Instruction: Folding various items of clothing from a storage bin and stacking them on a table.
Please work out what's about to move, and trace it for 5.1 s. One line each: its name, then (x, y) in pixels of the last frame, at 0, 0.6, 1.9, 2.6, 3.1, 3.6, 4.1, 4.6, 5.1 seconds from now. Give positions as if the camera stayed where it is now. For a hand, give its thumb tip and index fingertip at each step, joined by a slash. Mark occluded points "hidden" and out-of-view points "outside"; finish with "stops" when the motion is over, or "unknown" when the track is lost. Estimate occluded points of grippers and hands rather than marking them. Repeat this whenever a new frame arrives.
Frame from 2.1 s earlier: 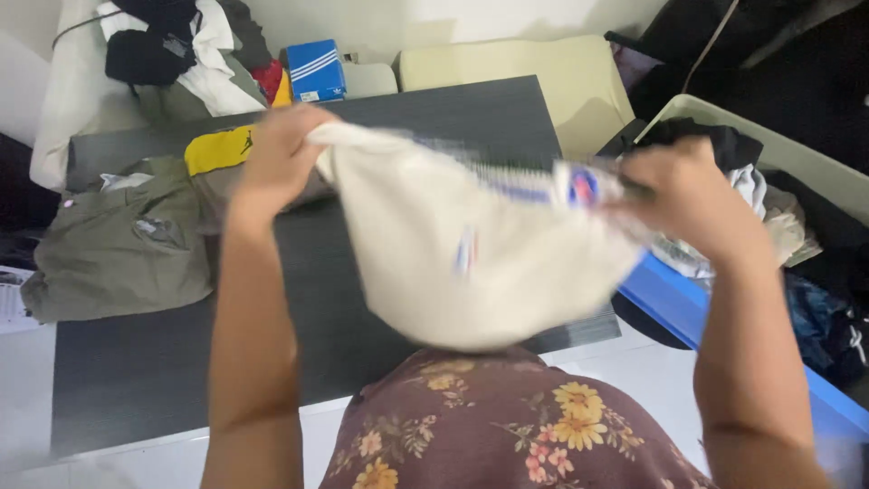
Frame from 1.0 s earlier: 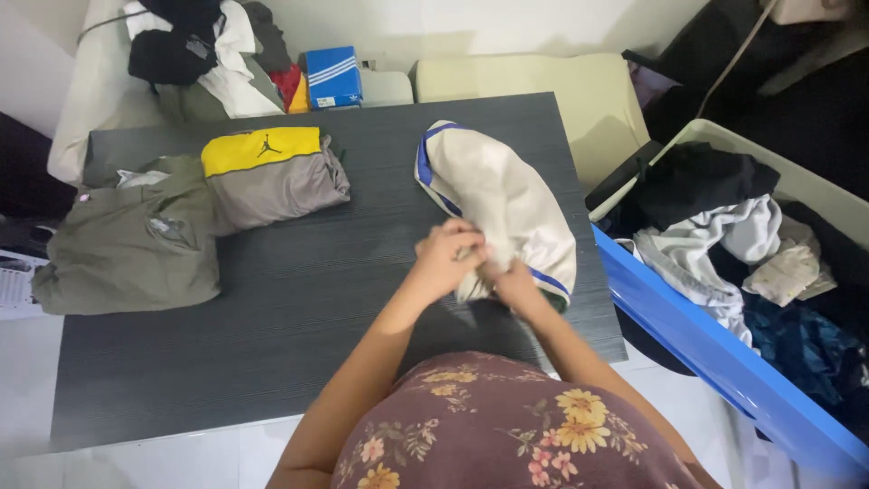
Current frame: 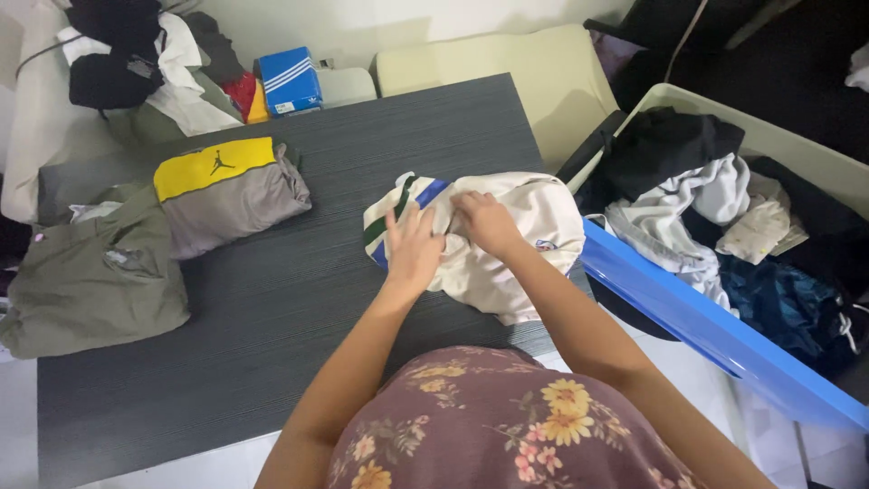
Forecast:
cream shorts with green and blue stripes: (489, 251) (476, 248) (388, 233) (411, 242) (430, 200) (478, 253) (497, 122) (471, 192) (451, 196)
left hand: (439, 253)/(435, 251) (462, 229)/(453, 227) (247, 204)/(222, 202) (422, 268)/(416, 259) (338, 160)/(317, 152) (203, 158)/(182, 118) (303, 131)/(275, 102) (403, 248)/(405, 243) (353, 238)/(325, 217)
right hand: (463, 215)/(457, 206) (521, 231)/(522, 226) (518, 261)/(522, 256) (520, 305)/(508, 286) (557, 205)/(585, 193) unknown

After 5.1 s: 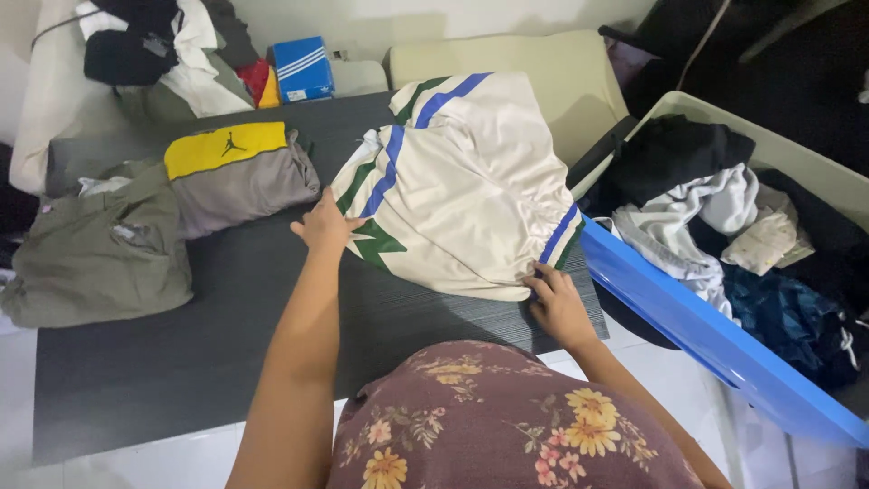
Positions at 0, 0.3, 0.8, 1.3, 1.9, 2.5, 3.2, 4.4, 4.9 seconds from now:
cream shorts with green and blue stripes: (464, 187) (465, 189) (460, 208) (429, 223) (466, 233) (486, 251) (457, 239) (360, 141) (361, 156)
left hand: (362, 222)/(335, 197) (342, 203)/(326, 201) (223, 271)/(218, 267) (291, 130)/(276, 110) (390, 238)/(390, 218) (377, 242)/(357, 237) (400, 257)/(392, 247) (305, 147)/(301, 162) (314, 184)/(281, 150)
right hand: (534, 307)/(525, 279) (535, 303)/(528, 278) (554, 319)/(539, 301) (569, 281)/(575, 267) (571, 289)/(578, 288) (608, 285)/(603, 286) (522, 249)/(529, 245) (414, 150)/(396, 139) (470, 201)/(453, 204)

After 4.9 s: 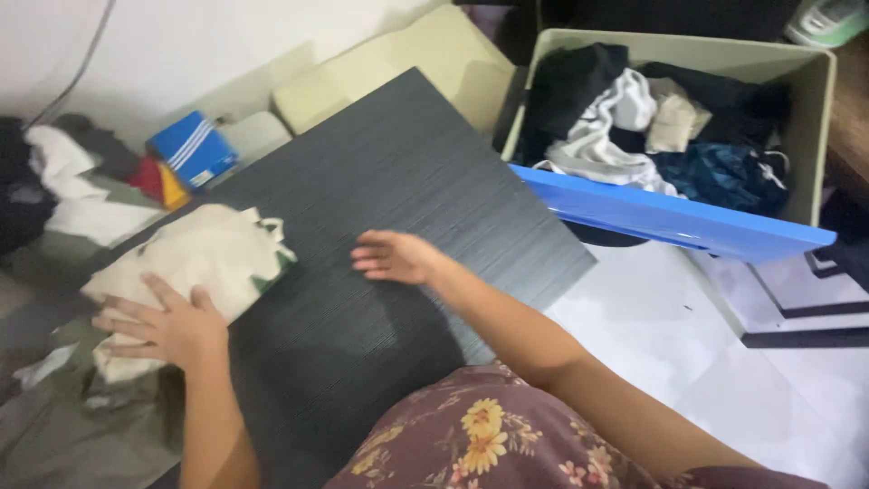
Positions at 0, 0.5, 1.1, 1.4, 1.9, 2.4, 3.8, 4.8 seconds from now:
cream shorts with green and blue stripes: (197, 272) (100, 355) stops
light gray Everlast sweat shorts: (604, 139) (586, 147) (431, 192) (302, 287) (215, 367) (350, 262) (390, 269) (369, 252)
left hand: (214, 289)/(164, 275) (381, 286)/(360, 257) (328, 255)/(289, 239) (202, 326)/(163, 322) (89, 389)/(33, 383) (410, 342)/(381, 306) (344, 304)/(341, 304) (327, 261)/(325, 251)
right hand: (370, 233)/(360, 240) (605, 193)/(608, 175) (457, 271)/(428, 239) (495, 268)/(488, 210) (483, 238)/(468, 225) (491, 270)/(473, 239) (487, 195)/(461, 194) (450, 279)/(479, 224)

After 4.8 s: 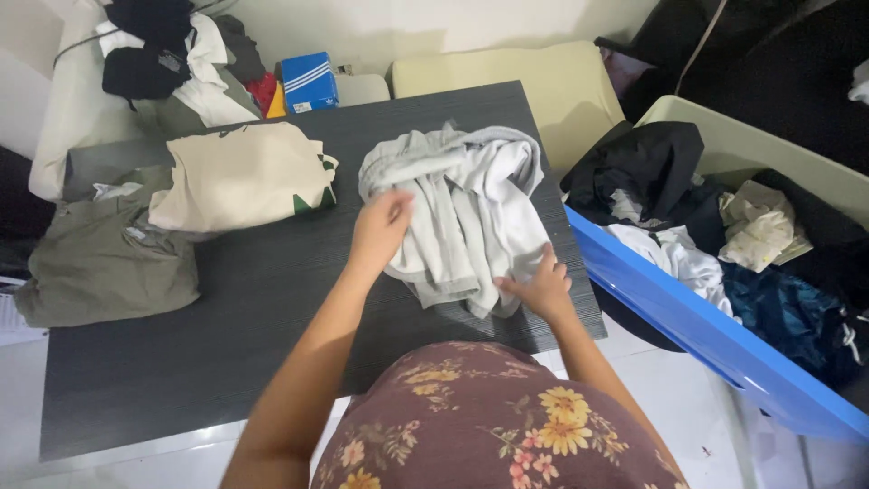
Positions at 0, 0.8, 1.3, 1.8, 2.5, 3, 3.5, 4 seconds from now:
light gray Everlast sweat shorts: (459, 215) (492, 199) (460, 207) (518, 248) (462, 248) (458, 250) (468, 254) (526, 207)
left hand: (411, 208)/(412, 199) (506, 236)/(523, 213) (480, 281)/(483, 275) (437, 212)/(435, 214) (352, 215)/(350, 221) (449, 256)/(429, 243) (404, 248)/(417, 225) (432, 233)/(434, 215)
right hand: (501, 280)/(550, 243) (536, 185)/(508, 173) (482, 227)/(473, 220) (596, 189)/(576, 194) (610, 182)/(612, 175) (493, 213)/(492, 202) (494, 243)/(494, 209) (672, 89)/(646, 79)

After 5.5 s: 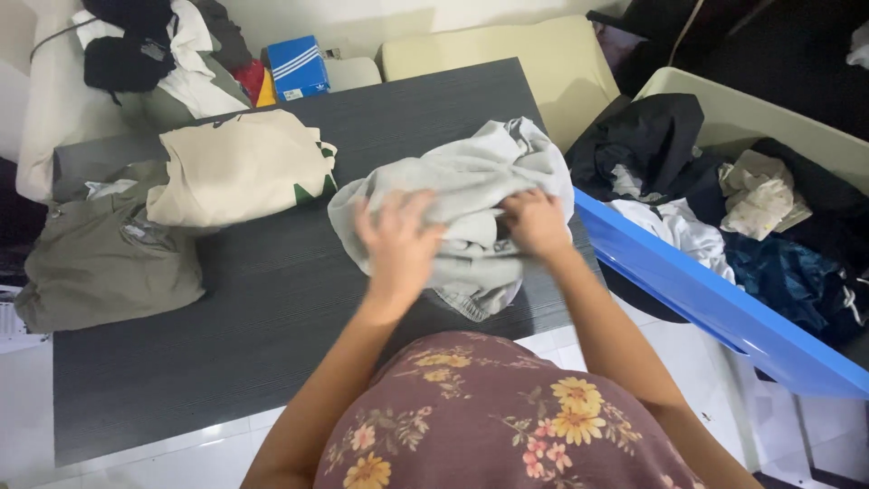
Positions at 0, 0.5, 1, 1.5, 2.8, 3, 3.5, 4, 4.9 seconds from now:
light gray Everlast sweat shorts: (462, 215) (457, 215) (401, 251) (412, 131) (443, 267) (448, 264) (491, 165) (480, 235) (527, 110)
left hand: (435, 235)/(429, 225) (407, 266)/(397, 225) (250, 250)/(249, 236) (229, 246)/(219, 223) (364, 210)/(322, 199) (360, 210)/(336, 203) (295, 75)/(290, 55) (310, 142)/(315, 105) outside
right hand: (506, 215)/(504, 206) (492, 234)/(475, 229) (521, 164)/(527, 166) (798, 153)/(777, 129) (499, 197)/(488, 171) (509, 222)/(521, 204) (642, 149)/(660, 108) (715, 183)/(736, 132) outside

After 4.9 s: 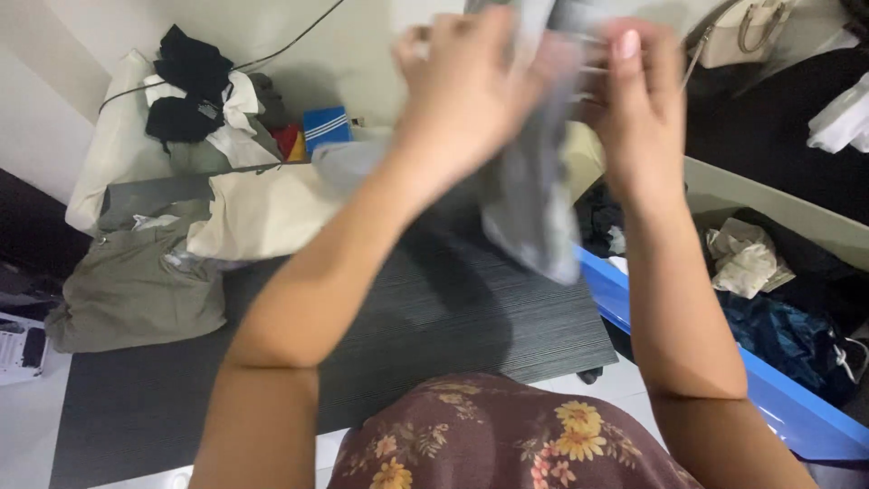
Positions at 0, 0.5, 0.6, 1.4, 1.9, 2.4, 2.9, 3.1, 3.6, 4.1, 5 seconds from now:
light gray Everlast sweat shorts: (532, 163) (474, 163) (463, 197) (473, 253) (469, 290) (463, 292) (466, 300) (453, 291) (334, 207) (362, 189) (352, 200)
white satin garment: (687, 300) (687, 300) (687, 300) (687, 300) (687, 300) (687, 300) (687, 300) (687, 300) (687, 300) (687, 300) (700, 239)
left hand: (520, 55)/(496, 29) (452, 7)/(463, 4) outside/(426, 3) (397, 336)/(412, 320) (409, 347)/(379, 309) (392, 322)/(378, 276) (418, 283)/(383, 276) (416, 277)/(391, 290) (298, 207)/(258, 175) (402, 245)/(375, 209) (554, 283)/(552, 256)
right hand: (623, 53)/(615, 36) (599, 132)/(679, 28) (585, 133)/(576, 75) (544, 337)/(535, 316) (513, 329)/(533, 315) (538, 307)/(543, 310) (501, 288)/(536, 264) (499, 275)/(532, 277) (392, 215)/(413, 192) (542, 268)/(543, 266) (788, 228)/(775, 238)

